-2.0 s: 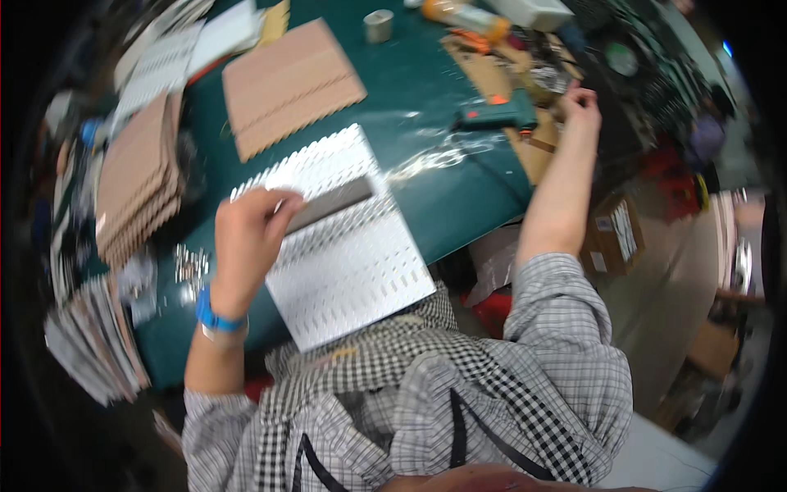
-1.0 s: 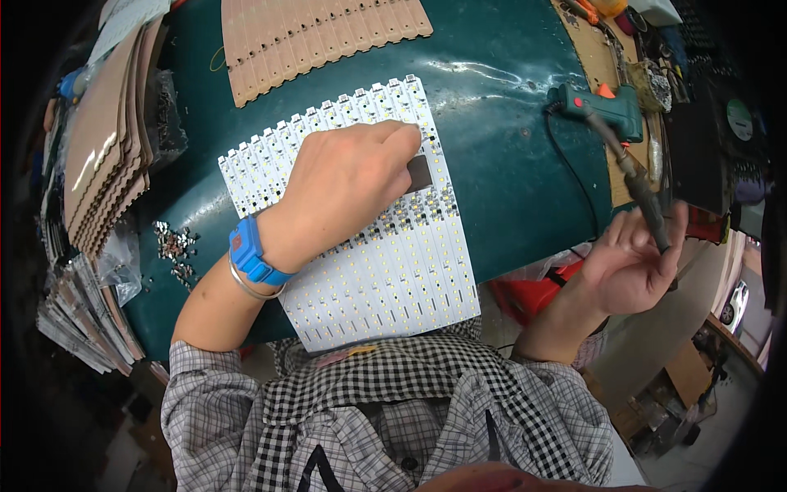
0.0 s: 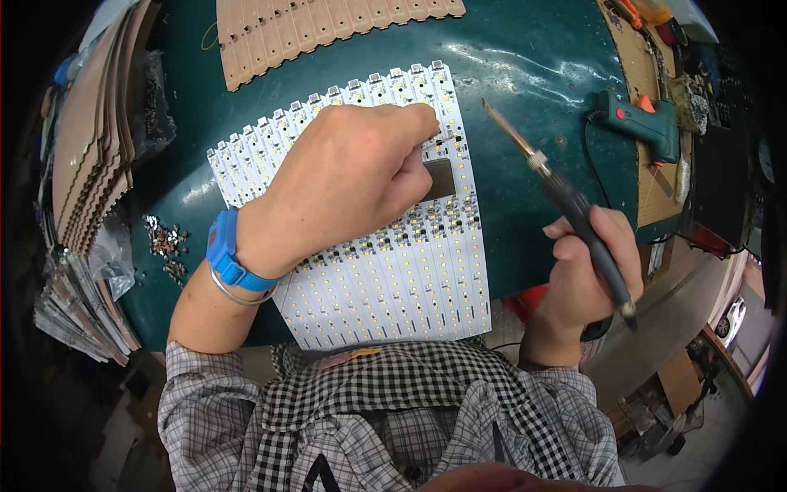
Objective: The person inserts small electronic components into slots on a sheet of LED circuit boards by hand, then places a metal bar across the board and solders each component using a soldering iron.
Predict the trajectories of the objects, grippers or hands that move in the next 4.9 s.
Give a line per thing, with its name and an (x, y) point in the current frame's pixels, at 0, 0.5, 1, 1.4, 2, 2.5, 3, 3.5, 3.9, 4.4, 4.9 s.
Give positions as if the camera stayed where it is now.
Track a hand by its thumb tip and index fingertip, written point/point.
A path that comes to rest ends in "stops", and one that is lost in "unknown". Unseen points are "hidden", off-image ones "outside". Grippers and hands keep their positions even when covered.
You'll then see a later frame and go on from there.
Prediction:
soldering iron with dark handle: (566, 199) (543, 207) (536, 206) (534, 209) (525, 211) (518, 208) (577, 239) (527, 209) (542, 213) (509, 213) (502, 214)
thin solder wire: (444, 133) (443, 133) (442, 133) (445, 139) (422, 142) (424, 138) (424, 138) (424, 138) (424, 137) (405, 144) (407, 142)
left hand: (404, 157)/(432, 136) (404, 157)/(437, 132) (406, 156)/(434, 135) (411, 154)/(423, 141) (387, 156)/(413, 137) (388, 149)/(404, 138) (371, 163)/(379, 156) (392, 157)/(409, 137) (390, 156)/(398, 142) (373, 163)/(386, 151) (381, 157)/(386, 152)
right hand: (555, 226)/(589, 208) (545, 224)/(557, 201) (538, 224)/(551, 199) (536, 228)/(550, 203) (521, 228)/(544, 205) (514, 225)/(534, 204) (583, 279)/(635, 246) (524, 221)/(550, 208) (541, 230)/(569, 209) (506, 227)/(531, 207) (500, 226)/(522, 211)

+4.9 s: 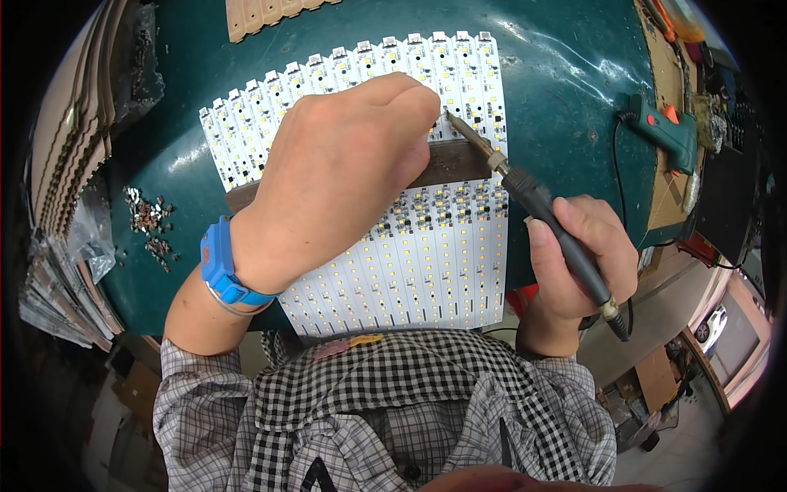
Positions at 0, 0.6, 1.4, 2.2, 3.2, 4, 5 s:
soldering iron with dark handle: (540, 205) (557, 238) (516, 208) (504, 202) (499, 241) (474, 211) (463, 214)
thin solder wire: (441, 114) (411, 110) (418, 119) (391, 123) (356, 128) (372, 128) (346, 133)
left hand: (408, 128)/(416, 122) (376, 124)/(381, 120) (390, 136)/(392, 127) (370, 137)/(374, 127) (341, 143)/(335, 134) (351, 138)/(353, 128) (325, 148)/(325, 139)
right hand: (534, 218)/(563, 206) (545, 261)/(594, 253) (513, 226)/(540, 217) (501, 215)/(540, 204) (487, 270)/(535, 250) (471, 228)/(503, 219) (461, 235)/(497, 218)

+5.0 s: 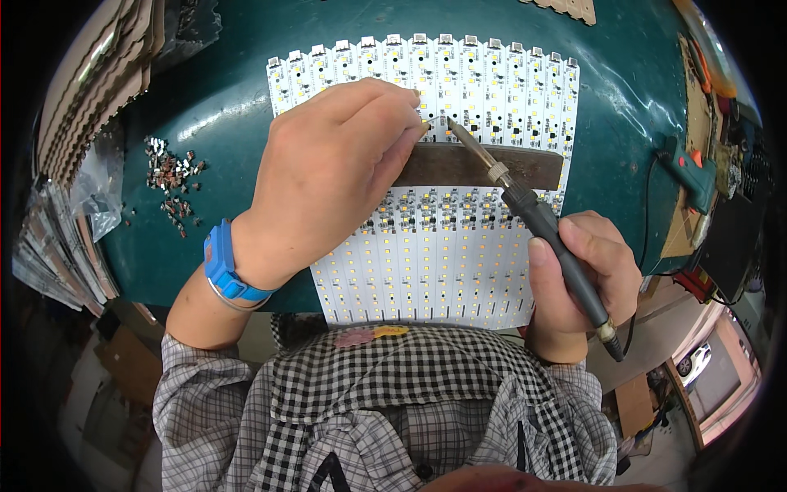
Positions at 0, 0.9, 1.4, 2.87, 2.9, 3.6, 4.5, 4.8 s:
soldering iron with dark handle: (537, 218) (527, 214) (571, 251) (516, 219) (518, 219) (511, 212) (511, 217) (494, 208)
thin solder wire: (434, 118) (437, 119) (383, 114) (406, 119) (408, 119) (414, 121) (376, 116) (391, 124)
left hand: (406, 128)/(414, 119) (407, 130)/(420, 118) (363, 119)/(363, 114) (381, 141)/(383, 130) (383, 141)/(387, 129) (391, 129)/(390, 119) (359, 126)/(357, 120) (363, 131)/(365, 121)
right hand: (528, 237)/(572, 227) (520, 230)/(558, 221) (543, 282)/(608, 284) (512, 240)/(556, 238) (513, 235)/(552, 236) (496, 226)/(541, 231) (494, 248)/(547, 242) (480, 230)/(532, 224)

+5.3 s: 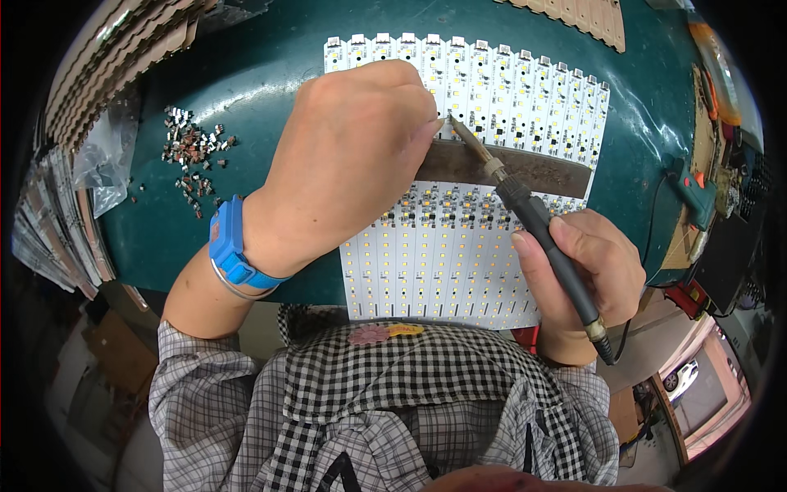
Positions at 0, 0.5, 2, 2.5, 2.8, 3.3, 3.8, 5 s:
soldering iron with dark handle: (529, 213) (530, 213) (510, 224) (508, 215) (507, 213) (516, 214) (518, 210) (490, 208)
thin solder wire: (444, 118) (445, 118) (418, 122) (423, 115) (424, 116) (422, 118) (394, 113) (400, 117)
left hand: (421, 118)/(424, 116) (419, 116)/(421, 114) (394, 124)/(400, 117) (399, 118)/(404, 111) (401, 115)/(408, 112) (397, 115)/(405, 110) (374, 118)/(373, 111) (381, 113)/(379, 109)
right hand: (523, 228)/(562, 228) (521, 233)/(560, 228) (491, 247)/(537, 245) (490, 236)/(533, 233) (491, 235)/(535, 232) (497, 236)/(547, 228) (504, 235)/(554, 225) (480, 232)/(525, 227)

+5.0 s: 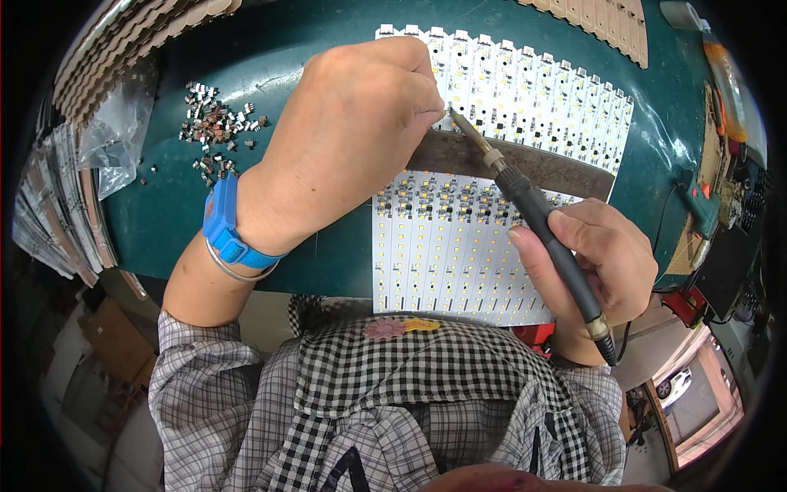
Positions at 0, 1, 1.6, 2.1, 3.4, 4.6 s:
soldering iron with dark handle: (531, 205) (541, 213) (511, 202) (508, 203) (496, 196) (486, 197)
thin solder wire: (445, 111) (406, 102) (419, 109) (423, 109) (394, 109) (400, 109)
left hand: (425, 105)/(426, 101) (384, 99)/(385, 96) (401, 109)/(406, 102) (401, 102)/(403, 100) (376, 114)/(376, 112) (379, 111)/(381, 106)
right hand: (519, 228)/(565, 226) (528, 240)/(583, 234) (502, 223)/(547, 219) (489, 228)/(535, 219) (481, 223)/(526, 214) (474, 225)/(517, 218)

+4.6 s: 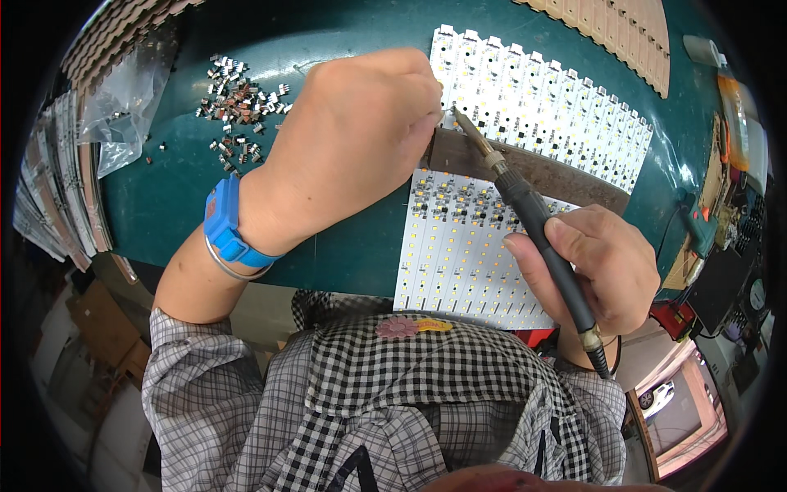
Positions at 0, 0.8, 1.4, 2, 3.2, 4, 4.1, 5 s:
soldering iron with dark handle: (529, 209) (575, 213) (530, 209) (514, 203) (511, 206) (621, 166) (610, 154) (665, 228)
flat dark metal bar: (536, 171) (536, 171) (536, 171) (536, 171) (536, 171) (534, 169) (526, 167) (644, 198)
thin solder wire: (446, 111) (439, 103) (433, 104) (430, 100) (430, 98) hidden hidden hidden
left hand: (424, 110)/(429, 106) (409, 101)/(399, 101) (394, 123)/(395, 118) (400, 119)/(400, 116) (410, 115)/(415, 107) (390, 119)/(384, 112) (373, 125)/(363, 112) (387, 124)/(370, 99)
right hand: (513, 234)/(558, 232) (555, 247)/(610, 242) (514, 236)/(565, 231) (507, 224)/(553, 218) (495, 228)/(540, 223) (569, 200)/(594, 178) (567, 195)/(586, 172) (635, 231)/(651, 231)

